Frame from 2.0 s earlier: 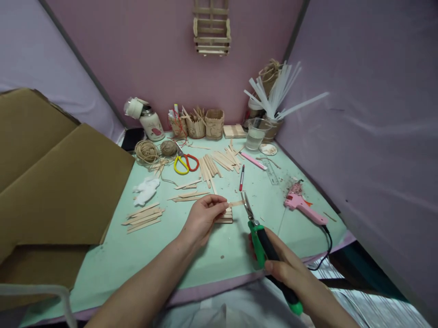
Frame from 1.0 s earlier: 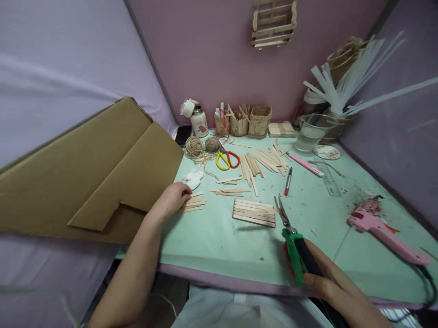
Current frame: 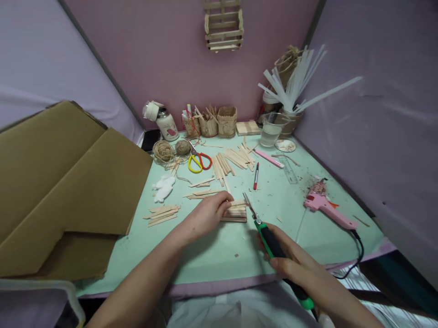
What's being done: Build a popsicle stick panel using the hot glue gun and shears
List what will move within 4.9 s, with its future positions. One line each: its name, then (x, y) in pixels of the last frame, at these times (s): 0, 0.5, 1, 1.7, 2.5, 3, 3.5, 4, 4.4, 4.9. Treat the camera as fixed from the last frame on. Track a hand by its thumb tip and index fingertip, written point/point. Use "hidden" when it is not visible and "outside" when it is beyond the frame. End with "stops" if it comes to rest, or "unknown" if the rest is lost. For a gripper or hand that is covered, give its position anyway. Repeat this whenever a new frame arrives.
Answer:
green-handled shears: (262, 230) (259, 189) (263, 187) stops
wooden popsicle stick: (233, 203) (224, 189) (236, 198) (239, 198) (246, 198) (243, 198) (243, 198) (244, 199) (249, 202) (252, 204)
left hand: (228, 200)/(231, 206) (223, 191)/(225, 194) (234, 203)/(240, 202) (235, 202)/(233, 200) (236, 206)/(235, 199) (230, 202)/(234, 201) (229, 203)/(234, 201) (229, 203)/(233, 201) (231, 203)/(235, 203) (234, 206)/(238, 206)
right hand: (271, 256)/(256, 222) (255, 199)/(265, 181) (238, 195)/(238, 193) (253, 193)/(252, 189) (261, 193)/(259, 192) (257, 194)/(256, 193) (255, 193)/(255, 193) (251, 196)/(249, 193) (253, 202)/(252, 199) (256, 202)/(254, 200)

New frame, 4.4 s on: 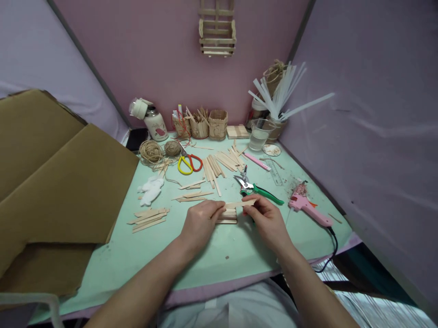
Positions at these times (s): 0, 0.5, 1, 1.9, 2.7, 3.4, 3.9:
green-handled shears: (255, 189) (255, 189) (255, 189) (255, 189) (255, 189) (253, 190) (261, 231)
wooden popsicle stick: (240, 204) (242, 205) (242, 206) (237, 215) (230, 225) (226, 206) (228, 208)
left hand: (223, 206)/(226, 205) (226, 208)/(230, 208) (225, 211)/(231, 211) (238, 221)/(234, 229) (240, 212)/(239, 225) (233, 206)/(230, 216) (235, 210)/(231, 221)
right hand: (244, 204)/(243, 201) (247, 204)/(245, 202) (247, 203)/(244, 204) (239, 213)/(237, 210) (240, 211)/(239, 217) (250, 207)/(266, 186) (275, 260)/(252, 230)

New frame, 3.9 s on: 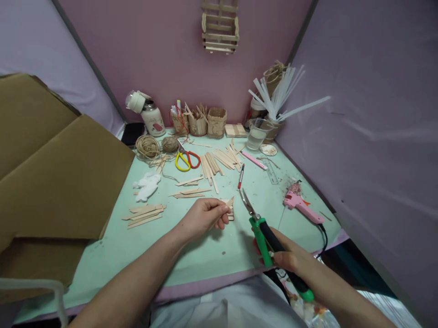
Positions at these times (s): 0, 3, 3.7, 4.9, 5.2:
green-handled shears: (259, 227) (305, 246) (253, 206) (247, 205) (245, 204)
wooden popsicle stick: (227, 205) (249, 208) (164, 190) hidden hidden
left hand: (233, 206)/(229, 217) (262, 207)/(253, 217) (173, 189)/(173, 195) (169, 177)/(168, 183) (188, 179)/(191, 178)
right hand: (272, 254)/(249, 227) (305, 250)/(272, 237) (246, 220)/(254, 200) stops

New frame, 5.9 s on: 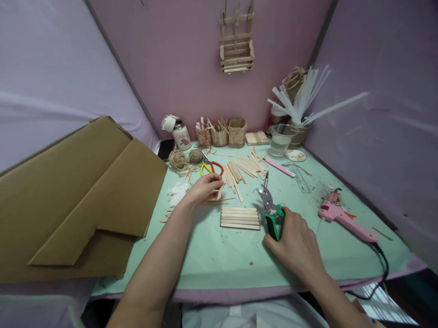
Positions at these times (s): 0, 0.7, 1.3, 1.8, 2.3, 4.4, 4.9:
green-handled shears: (272, 213) (273, 213) (284, 225) (279, 239) (276, 241) hidden (297, 219)
wooden popsicle stick: (218, 187) (227, 187) (241, 195) (250, 209) (252, 215) (340, 302) (251, 204)
left hand: (225, 183)/(222, 182) (238, 185)/(234, 182) (251, 190)/(252, 197) (263, 208)/(257, 214) (264, 215)/(260, 224) (348, 306)/(345, 314) (257, 203)/(257, 207)
right hand: (272, 229)/(281, 209) (273, 229)/(281, 208) (281, 245)/(279, 216) (284, 266)/(271, 247) (283, 271)/(268, 247) unknown

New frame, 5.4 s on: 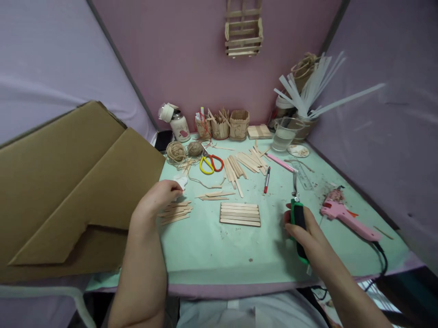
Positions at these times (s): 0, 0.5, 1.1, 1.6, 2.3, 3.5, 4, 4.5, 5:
green-handled shears: (296, 208) (294, 207) (293, 210) (288, 216) (302, 239) (290, 251) (291, 255) (304, 250) (318, 244)
wooden popsicle stick: (177, 194) (176, 207) stops
wooden popsicle stick: (214, 196) (223, 195) (245, 186) (269, 206) (269, 213) (266, 223) (268, 226) (290, 253) (322, 288)
left hand: (181, 191)/(182, 194) (225, 192)/(227, 194) (240, 181)/(233, 175) (262, 204)/(255, 201) (265, 224)/(271, 212) (269, 227)/(272, 230) (275, 231)/(275, 234) (300, 263)/(298, 266) (332, 296)/(328, 297)
right hand: (287, 221)/(286, 211) (285, 221)/(284, 210) (284, 226)/(281, 211) (285, 239)/(273, 216) (308, 269)/(286, 239) (300, 285)/(280, 258) (298, 290)/(282, 265) unknown

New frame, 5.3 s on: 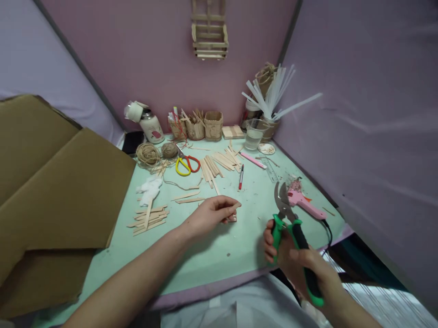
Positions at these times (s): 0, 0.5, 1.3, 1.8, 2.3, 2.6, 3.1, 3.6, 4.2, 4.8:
green-handled shears: (287, 224) (264, 206) (266, 206) (265, 207) (265, 207) (265, 208) (264, 215) (270, 246) (267, 247) (265, 249)
wooden popsicle stick: (233, 207) (159, 194) hidden hidden hidden hidden hidden hidden hidden hidden
wooden popsicle stick: (186, 197) (186, 197) (186, 197) (186, 197) (192, 190) (193, 198) (206, 197) (246, 213) (245, 221) (244, 223)
left hand: (244, 208)/(240, 207) (164, 192)/(165, 196) (179, 186)/(183, 190) (184, 194)/(187, 195) (198, 190)/(197, 186) (201, 194)/(202, 188) (218, 193)/(213, 197) (256, 213)/(251, 218) (256, 222)/(251, 228) (253, 225)/(251, 230)
right hand: (283, 240)/(269, 227) (258, 220)/(253, 209) (263, 220)/(256, 208) (263, 220)/(258, 207) (262, 219)/(257, 207) (263, 220)/(256, 206) (261, 238)/(252, 219) (279, 280)/(267, 265) (277, 283)/(267, 272) (273, 282)/(266, 275)

